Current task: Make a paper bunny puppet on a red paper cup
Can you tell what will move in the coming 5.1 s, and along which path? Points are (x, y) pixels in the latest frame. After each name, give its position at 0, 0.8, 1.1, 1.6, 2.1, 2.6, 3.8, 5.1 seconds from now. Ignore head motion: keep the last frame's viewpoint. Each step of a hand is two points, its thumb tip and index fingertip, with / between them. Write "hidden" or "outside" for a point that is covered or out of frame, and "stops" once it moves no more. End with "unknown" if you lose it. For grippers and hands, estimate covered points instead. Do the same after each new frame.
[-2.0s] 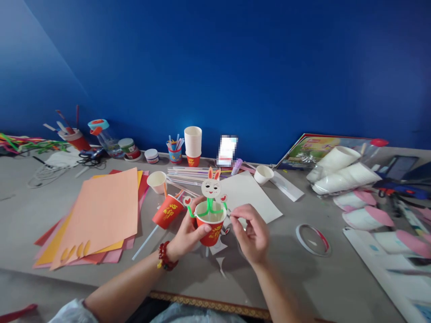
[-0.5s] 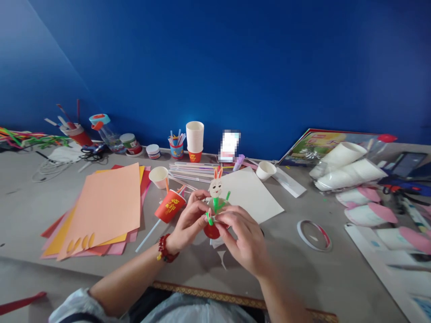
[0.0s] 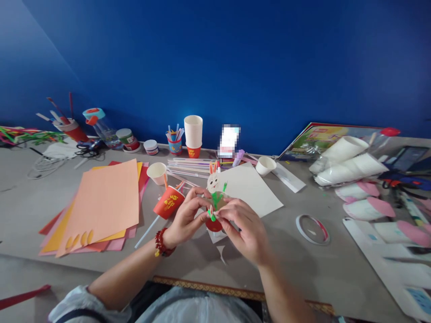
left hand: (210, 213)/(212, 212) (212, 214)/(215, 215) (213, 213)/(217, 214) (212, 216)/(219, 217) (207, 212)/(214, 212) (205, 207)/(211, 207) (205, 205)/(207, 184) (202, 209)/(205, 185)
right hand: (223, 218)/(216, 219) (226, 219)/(219, 218) (227, 217)/(221, 218) (225, 220)/(221, 220) (227, 214)/(228, 206) (222, 212)/(231, 193) (218, 213)/(226, 196) (234, 209)/(229, 202)

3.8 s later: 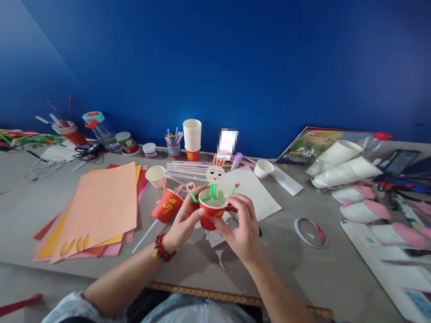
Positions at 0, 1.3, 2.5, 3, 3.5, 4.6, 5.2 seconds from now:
paper bunny puppet on a red cup: (213, 205) (208, 210) (208, 209) (211, 212) stops
left hand: (204, 208)/(205, 187) (201, 212)/(204, 188) (201, 210)/(202, 187) (205, 217)/(205, 191) (208, 222)/(206, 190) (209, 223)/(205, 191) (207, 220)/(203, 190)
right hand: (216, 216)/(225, 199) (233, 212)/(227, 205) (227, 214)/(225, 205) (231, 209)/(230, 213) (230, 206)/(232, 209) (229, 206)/(233, 209) (231, 203)/(230, 205)

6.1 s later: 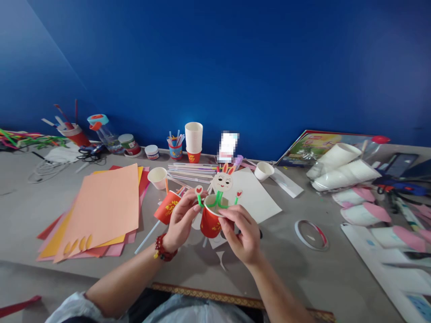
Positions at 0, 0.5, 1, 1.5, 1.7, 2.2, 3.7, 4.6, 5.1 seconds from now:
left hand: (198, 206)/(201, 196) (210, 216)/(208, 190) (209, 215)/(205, 190) (213, 220)/(206, 191) (214, 222)/(206, 193) (214, 223)/(211, 198) (214, 227)/(207, 197) (207, 214)/(202, 189) (208, 216)/(203, 190)
right hand: (224, 220)/(218, 214) (233, 221)/(238, 215) (239, 209)/(244, 203) (237, 215)/(233, 209) (231, 223)/(226, 214) (215, 216)/(210, 213) (226, 222)/(221, 220) (241, 200)/(251, 181) (234, 201)/(241, 184)

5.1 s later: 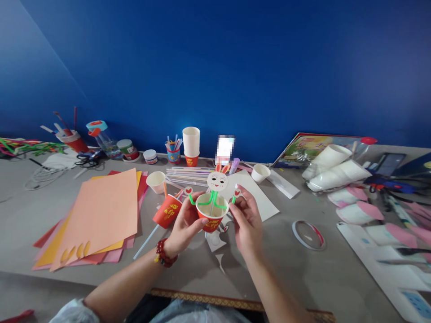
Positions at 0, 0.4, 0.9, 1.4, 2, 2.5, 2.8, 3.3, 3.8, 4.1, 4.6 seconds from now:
paper bunny puppet on a red cup: (211, 209) (214, 212) (220, 220) (220, 221) (217, 212) (219, 213) (218, 213) (219, 212) (208, 204) stops
left hand: (207, 218)/(201, 193) (210, 223)/(205, 196) (213, 233)/(212, 203) (212, 231)/(212, 202) (208, 221)/(205, 195) (198, 208)/(202, 201) (199, 207)/(202, 201) (213, 221)/(212, 200) (203, 216)/(199, 196) (206, 219)/(203, 200) (207, 219)/(204, 200)
right hand: (232, 203)/(238, 186) (231, 204)/(241, 183) (237, 195)/(241, 176) (231, 199)/(233, 175) (216, 231)/(233, 187) (216, 225)/(236, 188) (215, 226)/(238, 189) (215, 224)/(239, 189) (209, 228)/(223, 197) (208, 227)/(220, 198) (207, 227)/(219, 199)

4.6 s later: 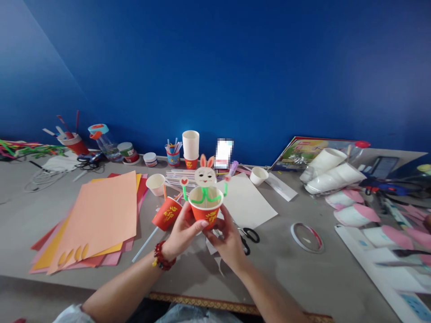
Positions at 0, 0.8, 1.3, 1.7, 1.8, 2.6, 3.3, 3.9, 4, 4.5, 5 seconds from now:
paper bunny puppet on a red cup: (205, 203) (199, 196) (205, 201) (200, 198) (206, 202) (193, 194) (210, 204) (206, 200) (212, 205) (193, 192) (213, 205)
left hand: (205, 221)/(203, 202) (198, 213)/(195, 195) (203, 218)/(201, 200) (200, 216)/(197, 197) (202, 218)/(199, 198) (194, 212)/(191, 191) (205, 221)/(204, 202) (205, 218)/(203, 199) (207, 219)/(205, 201) (193, 208)/(191, 190) (208, 222)/(206, 204)
right hand: (206, 229)/(218, 201) (203, 230)/(215, 202) (205, 228)/(216, 202) (204, 229)/(214, 203) (205, 228)/(217, 202) (203, 229)/(210, 205) (206, 227)/(217, 203) (206, 227)/(216, 203) (207, 226)/(217, 203) (199, 232)/(208, 206) (207, 226)/(217, 204)

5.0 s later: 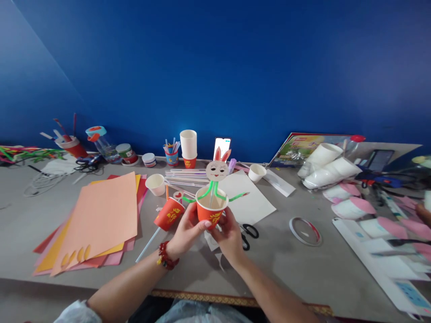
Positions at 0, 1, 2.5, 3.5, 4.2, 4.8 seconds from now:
paper bunny puppet on a red cup: (211, 203) (201, 195) (206, 197) (149, 168) (152, 171) (152, 169)
left hand: (207, 219)/(205, 202) (200, 209)/(197, 193) (204, 212)/(201, 193) (152, 177)/(148, 168) (161, 187)/(153, 172) (159, 185)/(153, 173)
right hand: (207, 223)/(216, 202) (204, 225)/(214, 202) (206, 223)/(216, 201) (217, 214)/(217, 202) stops

